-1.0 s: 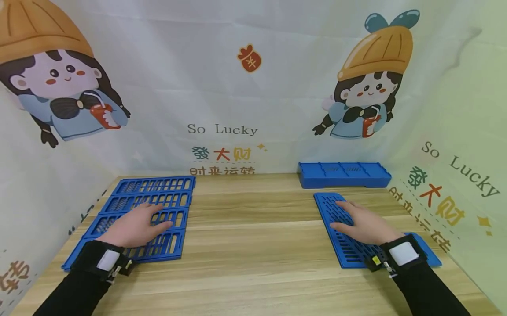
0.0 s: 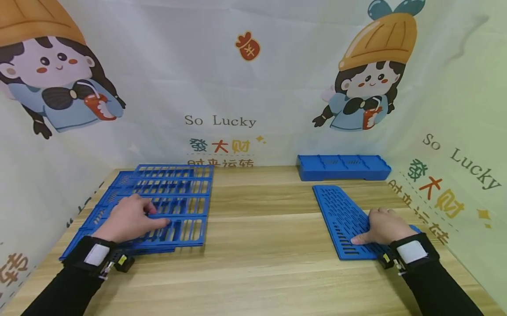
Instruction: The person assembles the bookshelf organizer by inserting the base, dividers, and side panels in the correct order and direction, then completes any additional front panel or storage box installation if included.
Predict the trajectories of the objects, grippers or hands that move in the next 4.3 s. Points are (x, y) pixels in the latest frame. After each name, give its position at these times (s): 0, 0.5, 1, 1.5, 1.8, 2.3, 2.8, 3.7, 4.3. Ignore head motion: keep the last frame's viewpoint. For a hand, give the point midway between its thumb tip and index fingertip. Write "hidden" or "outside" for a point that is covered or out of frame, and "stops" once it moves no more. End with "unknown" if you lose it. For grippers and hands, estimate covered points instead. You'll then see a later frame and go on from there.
blue slotted base panel: (161, 204) (239, 226) (241, 227) stops
blue L-shaped perforated divider: (356, 224) (357, 223) (357, 223) (358, 222) (359, 218) (336, 191) (303, 161) (304, 163) (304, 165)
left hand: (163, 217) (230, 240) (220, 231) (222, 234) unknown
right hand: (349, 223) (350, 223) (351, 225) (355, 224) (354, 226) (335, 191) (307, 163) (308, 168) (311, 171)

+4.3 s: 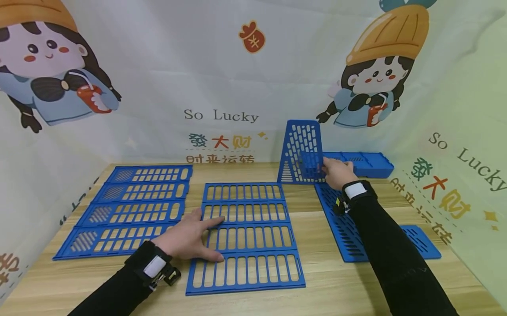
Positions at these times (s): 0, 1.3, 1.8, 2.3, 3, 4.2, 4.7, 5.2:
blue L-shaped perforated divider: (307, 162) (230, 163) (230, 158) (236, 159) stops
blue L-shaped perforated divider: (353, 233) (353, 233) (353, 233) (353, 233) (366, 233) (380, 238) (390, 237) (382, 224)
right hand: (313, 169) (243, 166) (258, 159) (344, 213) (352, 226) (351, 223) (349, 214) (342, 196)

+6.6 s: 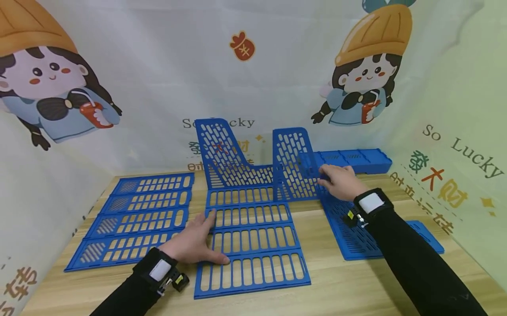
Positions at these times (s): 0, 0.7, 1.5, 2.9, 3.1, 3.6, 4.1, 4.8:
blue L-shaped perforated divider: (302, 174) (259, 180) (234, 185) (229, 171) stops
blue L-shaped perforated divider: (351, 230) (351, 230) (351, 230) (362, 223) (362, 221) (349, 203) (315, 182) (261, 192)
left hand: (219, 230) (213, 230) (213, 230) (220, 235) (220, 234) (209, 231) stops
right hand: (308, 178) (286, 186) (256, 186) (353, 221) (353, 219) (342, 201) (316, 189) (276, 202)

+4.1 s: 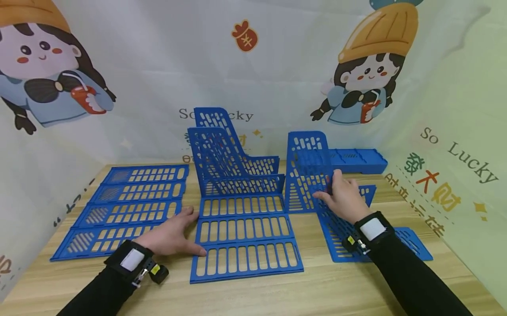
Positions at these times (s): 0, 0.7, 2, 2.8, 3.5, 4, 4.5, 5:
blue L-shaped perforated divider: (316, 183) (261, 190) (230, 187) stops
blue L-shaped perforated divider: (345, 238) (345, 238) (353, 225) (353, 213) (326, 200) (315, 206) (264, 206) (248, 217)
right hand: (312, 187) (272, 198) (339, 219) (338, 209) (317, 196) (318, 214) (280, 217) (263, 225)

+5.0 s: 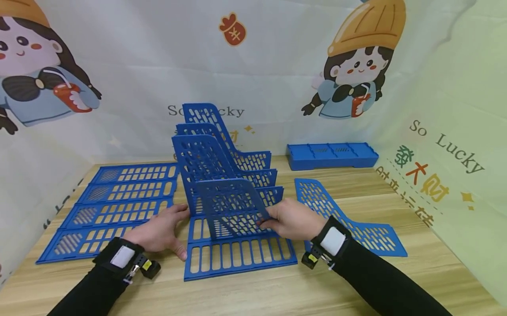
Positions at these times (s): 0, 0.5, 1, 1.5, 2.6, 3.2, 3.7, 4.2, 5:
blue slotted base panel: (238, 250) (238, 250) (238, 250) (238, 250) (238, 250) (238, 250) (238, 250) (238, 250) (269, 214)
blue L-shaped perforated divider: (212, 171) (212, 171) (212, 171) (212, 171) (212, 171) (212, 171) (212, 171) (212, 171) (223, 176)
blue L-shaped perforated divider: (238, 214) (212, 220) (217, 207) (222, 199) (222, 199) (222, 199) (222, 199) (222, 199) (219, 203)
blue L-shaped perforated divider: (340, 221) (340, 221) (340, 221) (335, 220) (328, 209) (277, 230) (213, 234) (222, 237) (223, 244)
left hand: (192, 227) (195, 224) (192, 223) (199, 226) (195, 228) (197, 244) (191, 245) (191, 201) (183, 198)
right hand: (255, 222) (231, 221) (237, 210) (324, 218) (321, 215) (287, 233) (237, 240) unknown

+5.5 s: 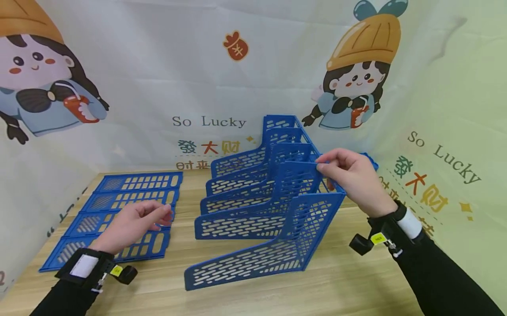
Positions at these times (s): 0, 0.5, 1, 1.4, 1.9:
blue slotted base panel: (321, 189) (320, 187) (352, 192) (363, 197) hidden
blue four-section back panel: (121, 214) (126, 214) (170, 226) (183, 233) hidden
blue L-shaped perforated divider: (262, 153) (264, 154) (282, 158) (285, 158) (274, 166)
blue L-shaped perforated divider: (263, 174) (265, 174) (286, 180) (289, 181) (284, 188)
blue L-shaped perforated divider: (266, 192) (268, 194) (292, 201) (297, 202) (293, 210)
blue L-shaped perforated divider: (273, 216) (276, 217) (303, 226) (311, 227) (310, 235)
blue L-shaped perforated divider: (291, 251) (296, 251) (327, 258) (343, 261) (338, 267)
left hand: (173, 208) (145, 215) (186, 232) (200, 239) unknown
right hand: (308, 165) (313, 166) (341, 173) (346, 169) unknown

